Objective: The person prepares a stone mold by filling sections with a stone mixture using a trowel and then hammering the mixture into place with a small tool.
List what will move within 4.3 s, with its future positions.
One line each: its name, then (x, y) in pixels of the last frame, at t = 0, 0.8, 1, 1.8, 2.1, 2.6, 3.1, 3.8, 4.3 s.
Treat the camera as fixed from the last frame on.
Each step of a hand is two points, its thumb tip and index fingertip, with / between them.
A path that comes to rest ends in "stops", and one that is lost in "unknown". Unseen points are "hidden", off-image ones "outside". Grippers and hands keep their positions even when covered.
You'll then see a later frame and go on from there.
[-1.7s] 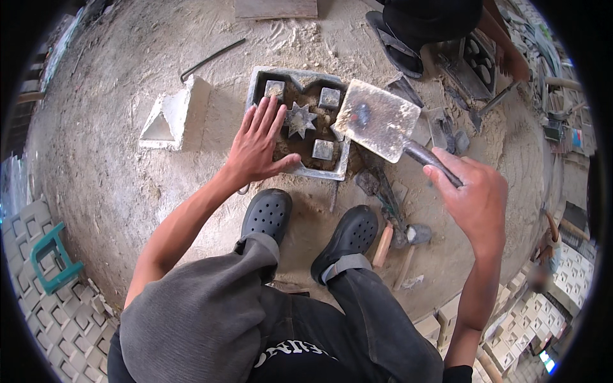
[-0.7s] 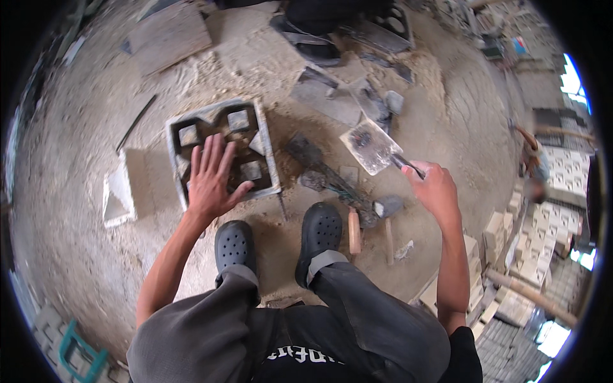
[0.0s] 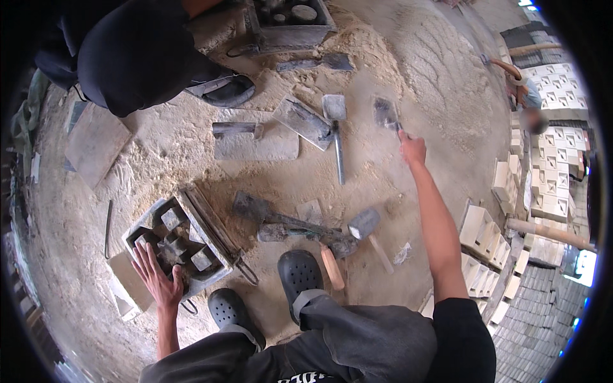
square-bladed trowel: (389, 117) (357, 136) (318, 165) (146, 255) (144, 249) (155, 260) (271, 213) (310, 178) (315, 180)
left hand: (178, 265)/(144, 244) (171, 263)/(131, 243) (150, 261)/(126, 237) (115, 238)/(128, 210) (127, 232)/(128, 209) (150, 238)/(147, 215) (166, 241)/(139, 225) (113, 279)/(107, 281) (119, 263)/(109, 263)
right hand: (396, 130)/(398, 138) (378, 166)/(374, 171) (357, 199)/(356, 197) (143, 256)/(144, 234) (135, 249)/(140, 229) (147, 264)/(144, 240) (302, 221)/(311, 197) (333, 198)/(339, 186) (312, 219)/(318, 203)

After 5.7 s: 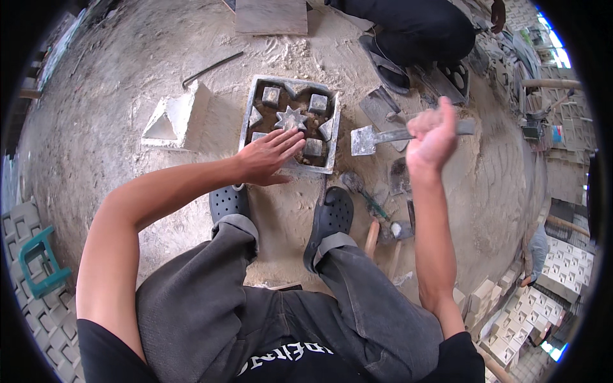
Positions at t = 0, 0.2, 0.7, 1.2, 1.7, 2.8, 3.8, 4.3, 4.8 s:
flat-headed metal tamper: (407, 135) (411, 151) (349, 145) (343, 134) (358, 130) (369, 120) (338, 140) (324, 139) (320, 140)
left hand: (289, 180)/(302, 139) (275, 182)/(292, 142) (268, 168)/(287, 128) (265, 171)/(286, 130) (263, 170)/(286, 130) (262, 170)/(281, 132) (277, 172)/(293, 130) unknown
right hand: (443, 97)/(440, 132) (463, 106)/(453, 149) (338, 122)/(346, 150) (341, 111)/(351, 135) (349, 103)/(365, 135) (335, 103)/(349, 134) (343, 120)/(353, 138) (348, 116)/(360, 132) (353, 112)/(360, 127)

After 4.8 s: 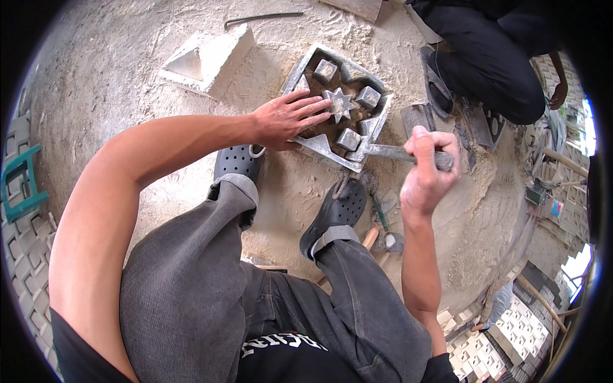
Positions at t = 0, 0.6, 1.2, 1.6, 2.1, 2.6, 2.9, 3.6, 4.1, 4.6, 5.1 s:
flat-headed metal tamper: (397, 153) (395, 150) (392, 148) (415, 161) (431, 159) (429, 136) (454, 154) (414, 146) (410, 155) (432, 183) (407, 170)
left hand: (299, 151)/(329, 113) (297, 149)/(328, 112) (296, 150)/(330, 113) (298, 147)/(327, 111) (290, 145)/(325, 111) (289, 141)/(323, 109) (288, 138)/(322, 107) (288, 142)/(325, 109) (290, 147)/(327, 112) stops
right hand: (419, 129)/(420, 147) (416, 123)/(422, 143) (392, 118)/(399, 143) (444, 137)/(438, 158) (442, 123)/(436, 155) (413, 117)/(401, 141) (449, 127)/(431, 154) (399, 124)/(399, 142) (420, 129)/(417, 152) (493, 181)/(459, 209) (410, 162)/(408, 187)

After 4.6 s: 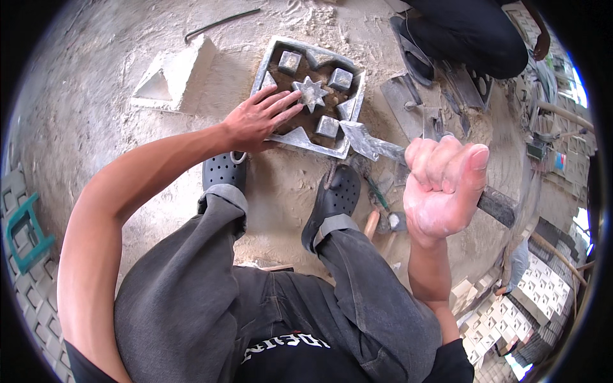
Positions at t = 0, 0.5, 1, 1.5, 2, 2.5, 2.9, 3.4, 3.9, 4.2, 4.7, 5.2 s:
flat-headed metal tamper: (412, 161) (380, 152) (403, 155) (382, 143) (380, 140) (408, 149) (380, 150) (384, 152) (359, 136) (399, 149) (367, 148) (359, 152)
right hand: (483, 148)/(448, 186) (379, 143)/(386, 169) (404, 136)/(427, 184) (355, 125)/(374, 160) (352, 140)/(377, 160) (407, 141)/(436, 183) (345, 132)/(368, 159) (378, 134)/(389, 168) (345, 122)/(362, 154) (415, 129)/(429, 176) (355, 133)/(373, 164) (341, 147)/(360, 163)

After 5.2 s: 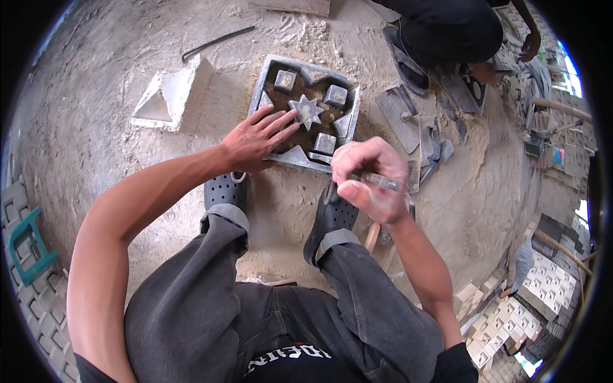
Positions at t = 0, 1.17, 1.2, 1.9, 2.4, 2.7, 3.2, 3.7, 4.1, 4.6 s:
flat-headed metal tamper: (352, 171) (348, 166) (350, 164) (350, 162) (349, 155) (378, 177) (362, 166) (359, 163) (374, 170) (388, 175)
right hand: (335, 168)/(354, 182) (341, 165)/(361, 185) (337, 163)/(357, 182) (329, 156)/(345, 173) (335, 152)/(351, 170) (354, 177)/(374, 195) (349, 157)/(367, 179) (346, 154)/(358, 173) (374, 152)/(385, 188) (385, 164)/(391, 192)

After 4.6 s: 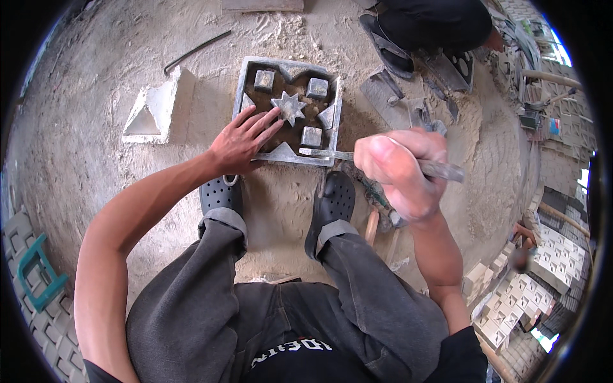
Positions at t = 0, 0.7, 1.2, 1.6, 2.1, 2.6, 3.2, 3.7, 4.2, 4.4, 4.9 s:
flat-headed metal tamper: (369, 160) (354, 160) (364, 157) (333, 147) (333, 142) (333, 146) (363, 141) (359, 134) (323, 125) (339, 125) (322, 125)
right hand: (363, 149)/(375, 177) (334, 148)/(350, 172) (339, 144)/(356, 167) (309, 144)/(326, 158) (314, 144)/(326, 155) (326, 145)/(339, 159) (371, 100)/(375, 141) (354, 98)/(364, 141) (307, 101)/(325, 131) (334, 88)/(348, 129) (303, 102)/(318, 133)

